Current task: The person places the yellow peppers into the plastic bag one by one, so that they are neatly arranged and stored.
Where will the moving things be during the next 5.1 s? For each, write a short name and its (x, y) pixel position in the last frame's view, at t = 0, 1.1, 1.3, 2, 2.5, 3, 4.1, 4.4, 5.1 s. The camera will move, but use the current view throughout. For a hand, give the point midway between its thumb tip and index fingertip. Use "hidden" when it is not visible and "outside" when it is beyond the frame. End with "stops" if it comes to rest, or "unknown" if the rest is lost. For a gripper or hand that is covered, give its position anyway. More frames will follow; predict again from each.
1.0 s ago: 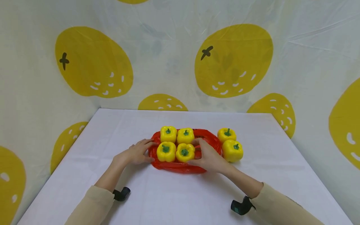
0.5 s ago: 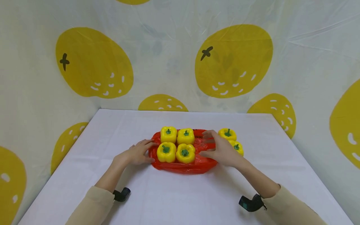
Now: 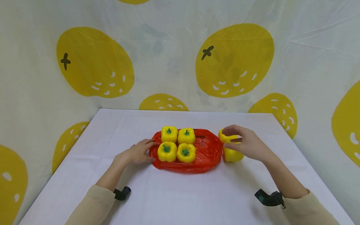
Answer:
yellow bell pepper: (233, 151) (233, 151) (233, 151) (235, 141) (217, 135) (206, 137) stops
right hand: (227, 140) (239, 149) (240, 149) (244, 139) (225, 133) (213, 136) (221, 133) (232, 128) (233, 134)

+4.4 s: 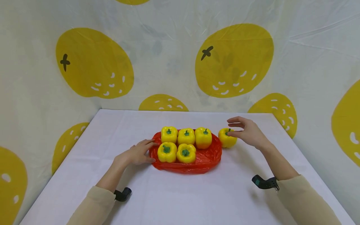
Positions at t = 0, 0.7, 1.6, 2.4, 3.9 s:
yellow bell pepper: (227, 138) (228, 138) (232, 136) (226, 139) (207, 152)
right hand: (232, 128) (233, 134) (237, 135) (232, 138) (213, 152)

